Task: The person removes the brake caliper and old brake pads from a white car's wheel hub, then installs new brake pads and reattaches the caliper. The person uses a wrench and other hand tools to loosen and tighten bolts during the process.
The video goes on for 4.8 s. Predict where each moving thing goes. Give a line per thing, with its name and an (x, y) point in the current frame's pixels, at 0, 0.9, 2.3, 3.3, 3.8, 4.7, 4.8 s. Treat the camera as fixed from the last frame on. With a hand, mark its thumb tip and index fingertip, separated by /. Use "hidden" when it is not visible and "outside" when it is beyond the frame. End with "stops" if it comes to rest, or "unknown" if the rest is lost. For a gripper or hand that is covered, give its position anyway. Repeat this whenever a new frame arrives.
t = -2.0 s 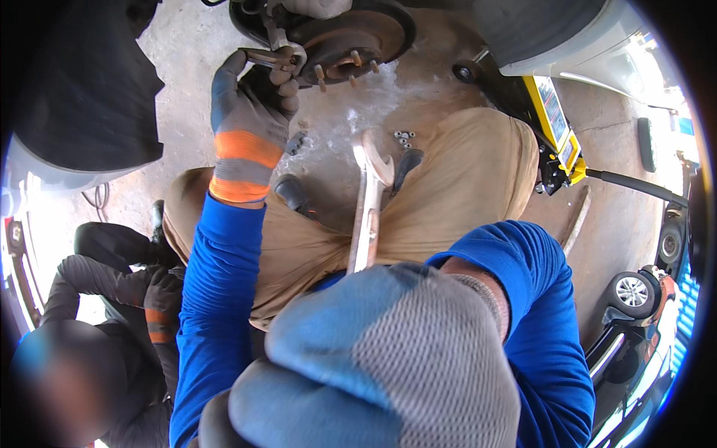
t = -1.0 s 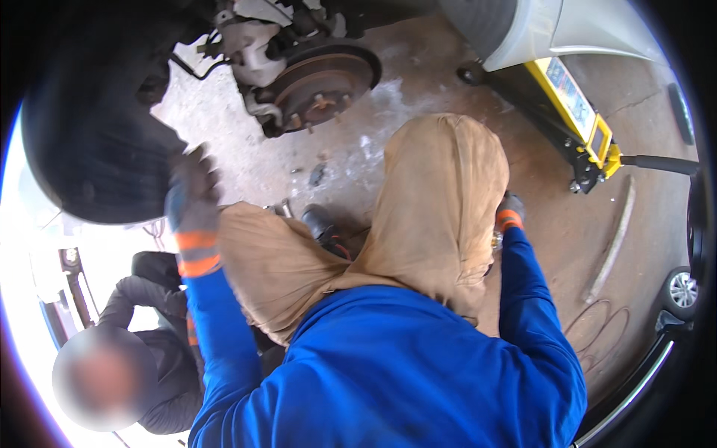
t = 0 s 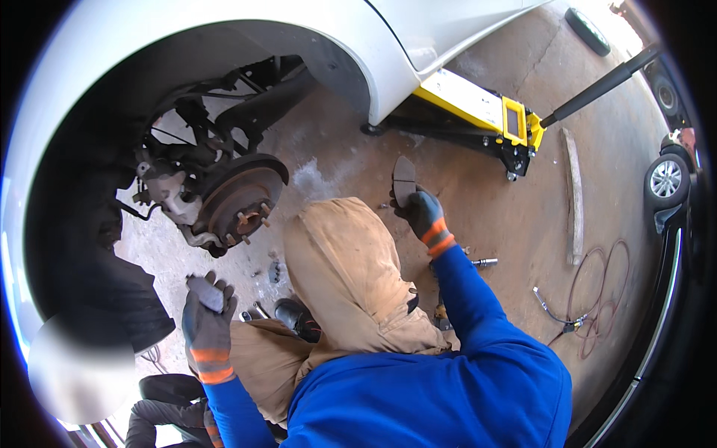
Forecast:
smooth worn brake pad: (205, 292) (226, 269) (237, 269) (238, 262) (237, 267) stops
brake pad with center groove: (403, 181) (247, 252) (252, 256) (262, 244) stops
left hand: (189, 292)/(206, 274) (215, 279)/(227, 266) (231, 277)/(238, 269) (231, 285)/(233, 255) stops
right hand: (412, 195)/(400, 185) (266, 250)/(253, 261) (268, 262)/(253, 256) (277, 255)/(261, 238) (283, 264)/(262, 239) stops

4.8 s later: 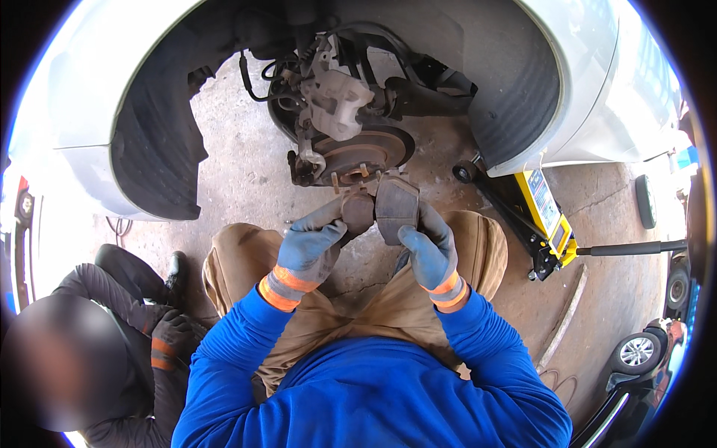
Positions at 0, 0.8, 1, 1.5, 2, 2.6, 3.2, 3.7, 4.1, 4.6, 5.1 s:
smooth worn brake pad: (358, 211) (365, 209) (364, 206) (363, 201) (334, 220) (231, 263) hidden hidden hidden hidden (144, 320)
brake pad with center groove: (397, 211) (397, 207) (391, 205) (386, 206) (360, 218) (235, 256) hidden hidden hidden hidden hidden
gray metal brake caliper: (337, 104) (337, 104) (337, 104) (337, 104) (337, 104) (337, 104) (337, 104) (337, 104) (332, 104) (307, 102) (267, 143)
left hand: (341, 227)/(355, 197) (351, 233)/(353, 198) (356, 231)/(353, 194) (360, 229)/(352, 192) (353, 227)/(359, 217) (233, 268)/(232, 266) (245, 296)/(233, 291) (224, 195)/(233, 189) (296, 131)/(300, 129) (309, 150)/(314, 147) (279, 139)/(284, 124)
right hand: (408, 236)/(396, 202) (406, 231)/(394, 202) (403, 230)/(389, 209) (395, 233)/(383, 215) (365, 282)/(363, 235) (373, 250)/(366, 232) (385, 253)/(382, 233) (384, 69)/(391, 56) (339, 86)/(340, 79) (331, 72)/(326, 65) (283, 117)/(284, 115)

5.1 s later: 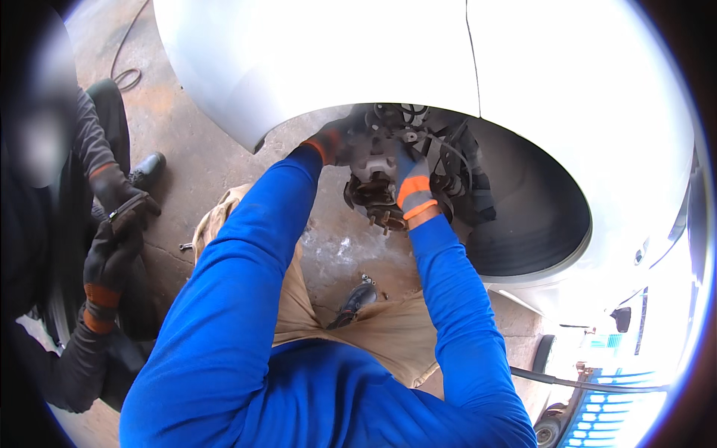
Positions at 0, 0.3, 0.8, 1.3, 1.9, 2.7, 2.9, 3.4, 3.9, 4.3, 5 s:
gray metal brake caliper: (374, 155) (370, 160) (372, 167) (376, 177) (367, 182) (378, 189) (379, 197) (377, 191) (380, 180) (369, 178) hidden
left hand: (374, 156)/(377, 145) (365, 177)/(382, 161) (371, 179)/(386, 172) (374, 180)/(385, 174) (368, 177)/(374, 172) (357, 161)/(364, 157) (355, 158)/(362, 155) (360, 157)/(363, 156) (372, 164)/(366, 161) (361, 160)/(361, 162) (352, 169)/(364, 159)
right hand: (393, 144)/(389, 141) (391, 146)/(382, 147) (408, 150)/(409, 145) (409, 161)/(418, 156) (410, 158)/(414, 154) (436, 162)/(443, 152) (440, 166)/(448, 156) unknown

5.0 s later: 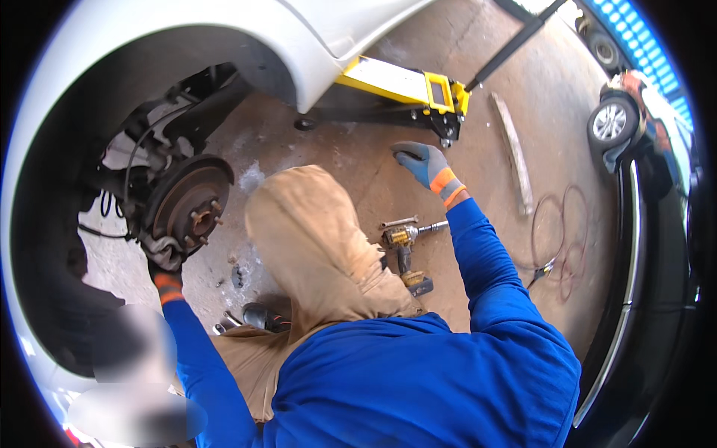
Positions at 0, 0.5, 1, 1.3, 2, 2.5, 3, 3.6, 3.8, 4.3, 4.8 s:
gray metal brake caliper: hidden hidden hidden hidden (171, 226) (178, 218) (180, 215) stops
left hand: (165, 249)/(157, 233) (117, 306)/(133, 296) (132, 311)/(150, 302) (136, 273)/(158, 269) (153, 231)/(169, 220) (150, 222)/(161, 215) (159, 222)/(163, 216) (168, 222)/(169, 216) stops
right hand: (397, 157)/(393, 149) (352, 189)/(349, 185) (328, 192)/(328, 188) (294, 143)/(292, 137) (124, 204)/(123, 189) (140, 196)/(133, 178) (131, 176)/(128, 159) (131, 162)/(131, 146) (132, 159)/(132, 144) (126, 151)/(128, 138) (119, 137)/(121, 133)

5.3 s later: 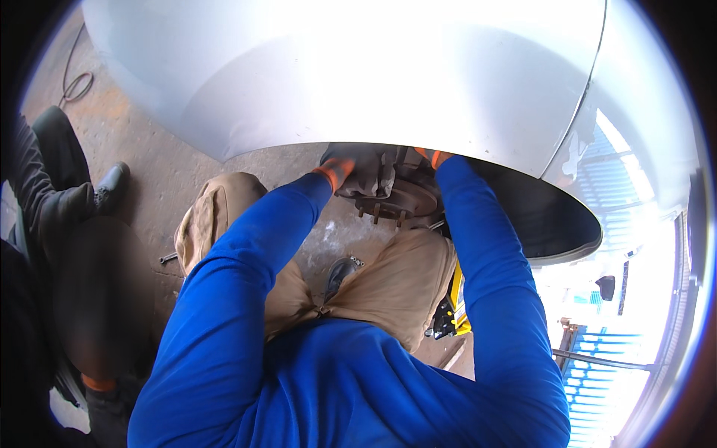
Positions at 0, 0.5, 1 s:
right hand: (444, 114)/(434, 103) (419, 104)/(416, 92) (432, 101)/(427, 91)

